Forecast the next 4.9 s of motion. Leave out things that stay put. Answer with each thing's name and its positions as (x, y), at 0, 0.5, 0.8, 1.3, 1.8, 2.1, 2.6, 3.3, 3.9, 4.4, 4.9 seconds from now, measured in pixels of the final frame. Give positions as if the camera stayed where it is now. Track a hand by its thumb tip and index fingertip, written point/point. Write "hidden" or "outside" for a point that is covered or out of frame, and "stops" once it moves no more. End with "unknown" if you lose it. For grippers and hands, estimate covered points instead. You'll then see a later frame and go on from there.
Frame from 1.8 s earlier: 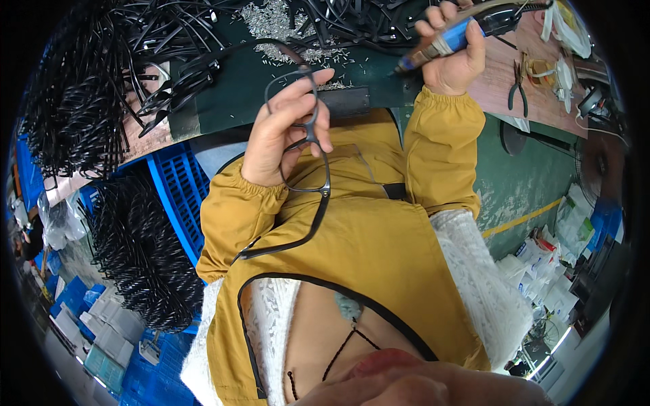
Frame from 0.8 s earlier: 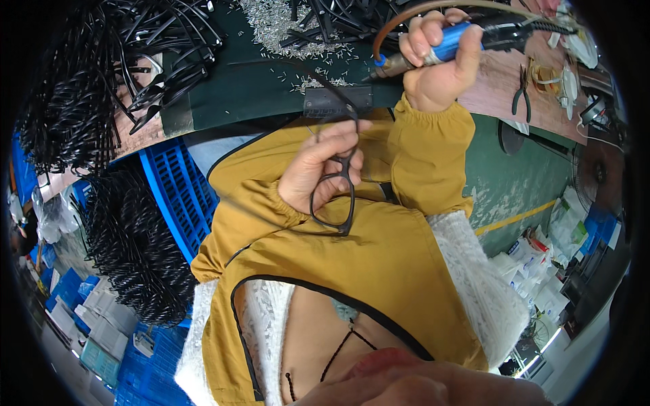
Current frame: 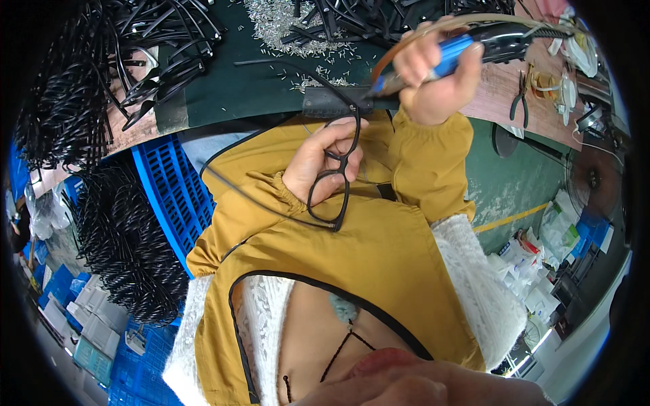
black eyeglass frame: (342, 162) (320, 158) (315, 164) (285, 160) (117, 106) hidden hidden hidden hidden hidden hidden
blue and black electric screwdriver: (453, 53) (451, 42) (429, 48) (436, 38) (474, 41) (480, 31) (481, 39) stops
black eyeglass frame: hidden hidden hidden hidden hidden hidden hidden hidden hidden (298, 95) (293, 142)
black temple arm: hidden hidden hidden hidden hidden hidden hidden hidden hidden (399, 85) (393, 67)
left hand: (343, 120)/(362, 123) (333, 129)/(344, 118) (324, 145)/(338, 133) (289, 141)/(292, 132) (125, 115)/(80, 117) (155, 66)/(158, 77) (174, 36)/(160, 62) unknown
right hand: (480, 46)/(445, 28) (482, 29)/(447, 11) (451, 31)/(412, 2) (471, 25)/(436, 11) (486, 31)/(474, 20) (505, 39)/(467, 4) outside (408, 75)/(402, 71) (416, 73)/(405, 68) (396, 79)/(378, 74) (342, 74)/(342, 67)

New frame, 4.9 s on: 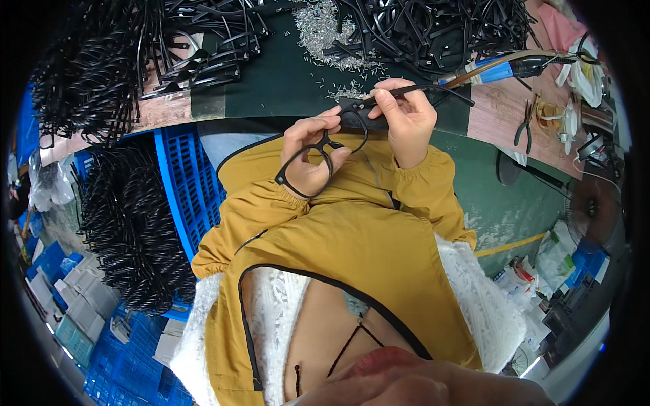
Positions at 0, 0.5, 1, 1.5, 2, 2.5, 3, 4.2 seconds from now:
blue and black electric screwdriver: (496, 71) (496, 71) (496, 71) (496, 71) (496, 71) (496, 71) (479, 72) (459, 110)
black eyeglass frame: (323, 145) (324, 142) (271, 109) (348, 166) (350, 166) (342, 146) (327, 145) (363, 170)
black temple arm: (418, 88) (412, 92) (278, 96) (354, 161) (357, 162) (350, 142) (328, 145) (345, 171)
black temple arm: hidden hidden hidden (410, 95) (374, 89) (348, 77) (284, 70) (314, 93)
left hand: (349, 154)/(322, 119) (340, 135)/(315, 110) (251, 88)/(289, 89) (354, 143)/(379, 146) (355, 139)/(373, 141) (353, 107)/(367, 95) (322, 111)/(345, 114) (370, 140)/(373, 140)
right hand: (374, 90)/(374, 83) (366, 104)/(362, 90) (298, 8)/outside (375, 105)/(377, 97) (363, 105)/(365, 99) (513, 110)/(511, 91) (505, 74)/(478, 47) (479, 119)/(455, 86)

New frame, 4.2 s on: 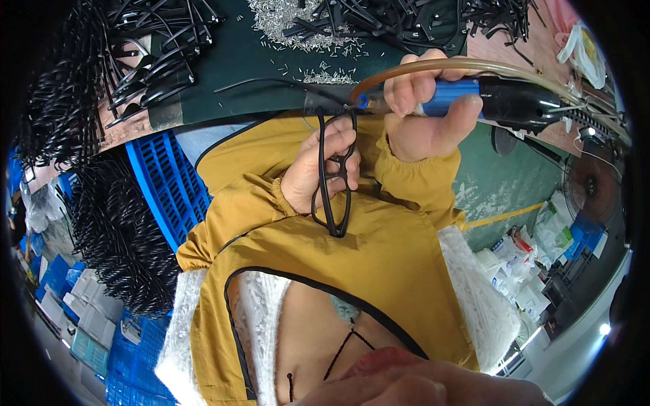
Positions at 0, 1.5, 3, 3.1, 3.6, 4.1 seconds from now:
blue and black electric screwdriver: (455, 98) (449, 55) (493, 59) (491, 56) (489, 48) (526, 78)
black temple arm: (322, 167) (374, 241) hidden hidden hidden hidden
black temple arm: (279, 82) (394, 145) hidden hidden hidden hidden
handful of black eyeglass frames: (162, 66) (162, 66) (157, 42) (173, 41) hidden (108, 20)
left hand: (347, 131)/(352, 129) (330, 149)/(351, 127) (160, 81)/(142, 58) (180, 67)/(163, 63) outside/(97, 22) (19, 168)/(20, 158)
right hand: (481, 110)/(450, 66) (482, 31)/(437, 5) (504, 53)/(482, 27) (501, 49)/(479, 24) (498, 37)/(477, 16) (469, 54)/(476, 40)

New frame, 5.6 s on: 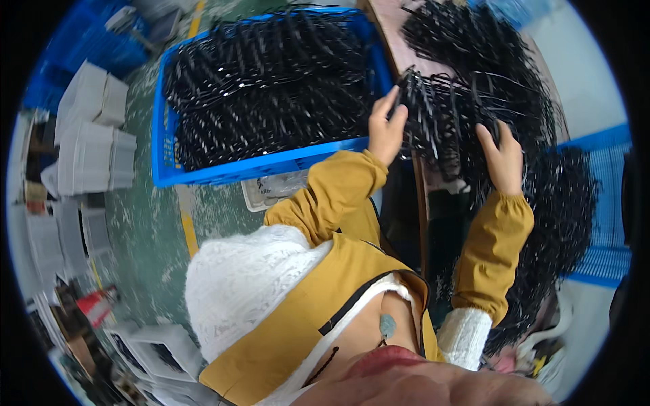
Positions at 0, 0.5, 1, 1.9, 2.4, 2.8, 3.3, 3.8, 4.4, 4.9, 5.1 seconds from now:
stack of black eyeglass frames: (447, 117) (199, 119) (173, 125) (201, 91) (201, 68) (201, 68) (201, 68) (201, 68) hidden hidden hidden
stack of black eyeglass frames: (452, 36) (452, 36) (452, 36) (452, 36) (459, 39) (457, 39) (468, 36) (252, 101) (254, 102) (274, 103) hidden
left hand: (404, 107)/(398, 88) (180, 135)/(171, 120) (153, 130)/(149, 123) (195, 50)/(183, 39) outside (430, 0)/outside (412, 15)/outside (214, 118)/(195, 100) (238, 63)/(232, 47) (275, 62)/(262, 50) (374, 13)/outside
right hand: (482, 123)/(497, 121) (236, 107)/(258, 87) (189, 117)/(211, 113) (193, 135)/(209, 123) (510, 28)/(530, 35) (498, 44)/(508, 48) (503, 46)/(503, 42) (273, 97)/(281, 97) (275, 111)/(288, 110) (366, 101)/(379, 72) (541, 103)/(556, 102)

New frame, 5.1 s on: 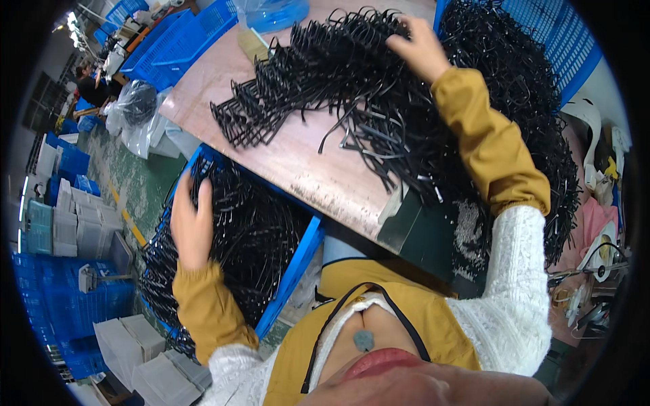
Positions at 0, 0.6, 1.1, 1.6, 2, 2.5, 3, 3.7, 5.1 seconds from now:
bundle of black eyeglass frames: (361, 46) (366, 42) (363, 0) (241, 230) (233, 244) (249, 235) (251, 247) (233, 234) (246, 244)
left hand: (204, 185)/(189, 174) (344, 27)/(312, 16) outside (218, 276)/(183, 251) (223, 277)/(189, 271) (231, 274)/(207, 262) (272, 259)/(239, 253) (249, 265)/(211, 264) (227, 257)/(227, 255)
right hand: (386, 43)/(395, 20) (388, 22)/(398, 29) outside (271, 217)/(269, 181) (263, 235)/(261, 212) (268, 219)/(268, 193) (216, 270)/(209, 264) (238, 270)/(218, 265) (264, 234)/(259, 197)

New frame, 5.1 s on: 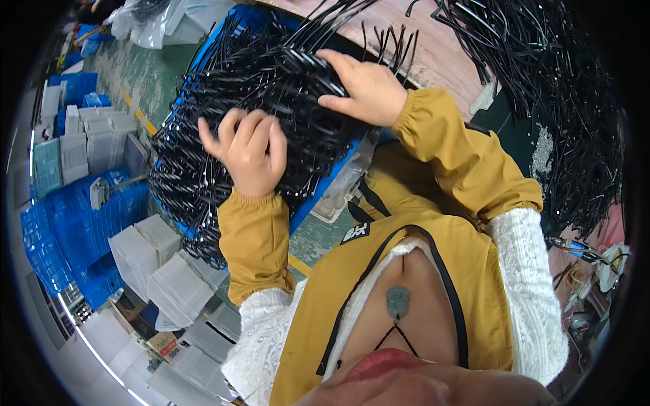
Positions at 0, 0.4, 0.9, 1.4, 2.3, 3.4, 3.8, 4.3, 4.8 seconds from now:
small bunch of black eyeglass frames: (310, 66) (294, 74) (474, 43) (478, 36) (467, 37) hidden hidden hidden hidden
small bunch of black eyeglass frames: hidden hidden (346, 53) (351, 50) (314, 105) (294, 58) (226, 93) (226, 93) (239, 62)
left hand: (272, 126)/(272, 124) (261, 123)/(262, 117) (272, 122)/(268, 114) (323, 61)/(353, 54) (302, 107)/(303, 99) (291, 122)/(277, 89) (256, 182)/(233, 143) (192, 122)/(177, 107) (219, 52)/(217, 62)
right hand: (325, 99)/(324, 51) (310, 101)/(309, 66) outside outside (325, 126)/(329, 111) (324, 75)/(319, 46) (278, 106)/(253, 71) (241, 70)/(227, 56) (241, 52)/(262, 50)

